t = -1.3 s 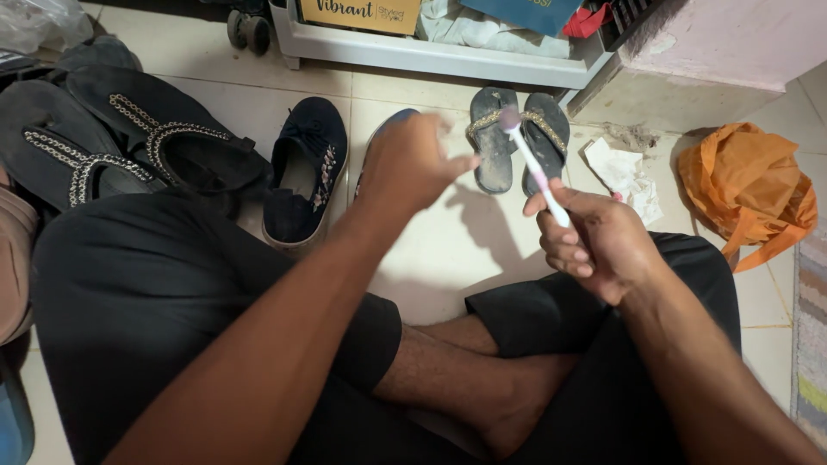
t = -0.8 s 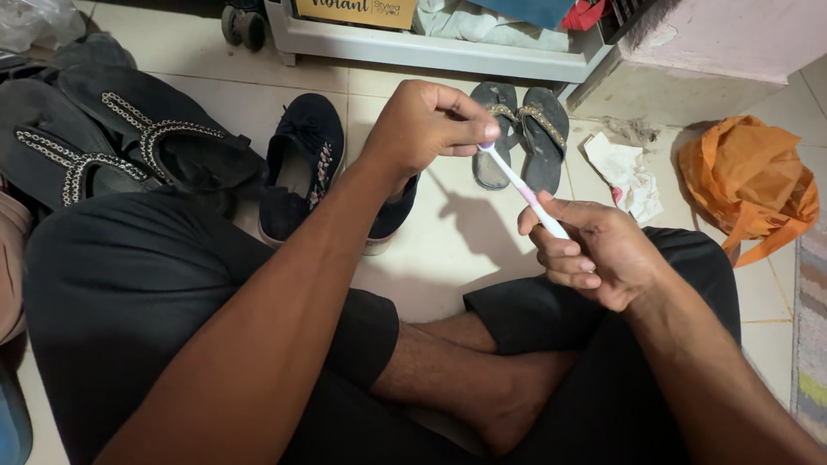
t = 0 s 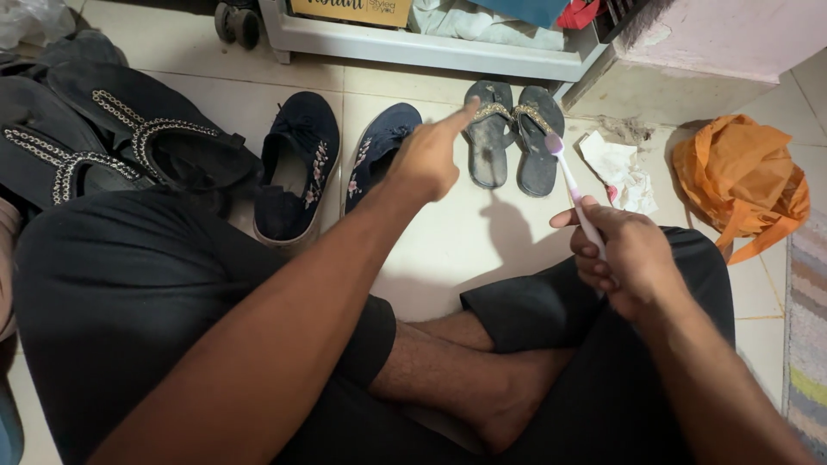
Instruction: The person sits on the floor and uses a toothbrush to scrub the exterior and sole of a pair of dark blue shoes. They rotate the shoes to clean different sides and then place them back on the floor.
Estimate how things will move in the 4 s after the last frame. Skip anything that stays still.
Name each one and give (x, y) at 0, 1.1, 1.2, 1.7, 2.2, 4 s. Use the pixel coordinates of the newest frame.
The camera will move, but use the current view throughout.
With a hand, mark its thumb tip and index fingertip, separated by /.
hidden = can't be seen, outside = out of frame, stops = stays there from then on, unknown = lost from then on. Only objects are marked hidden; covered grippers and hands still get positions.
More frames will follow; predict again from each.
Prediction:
white and pink toothbrush: (575, 200) (557, 197) (559, 201) (551, 209) (535, 218) (588, 226)
left hand: (435, 164)/(474, 100) (413, 109)/(425, 92) (425, 149)/(391, 159) (419, 222)/(400, 202) (442, 218)/(394, 165) (528, 36)/(495, 22)
right hand: (588, 199)/(558, 226) (575, 211)/(544, 226) (576, 212)/(545, 227) (565, 221)/(532, 235) (551, 231)/(520, 245) (591, 229)/(570, 245)

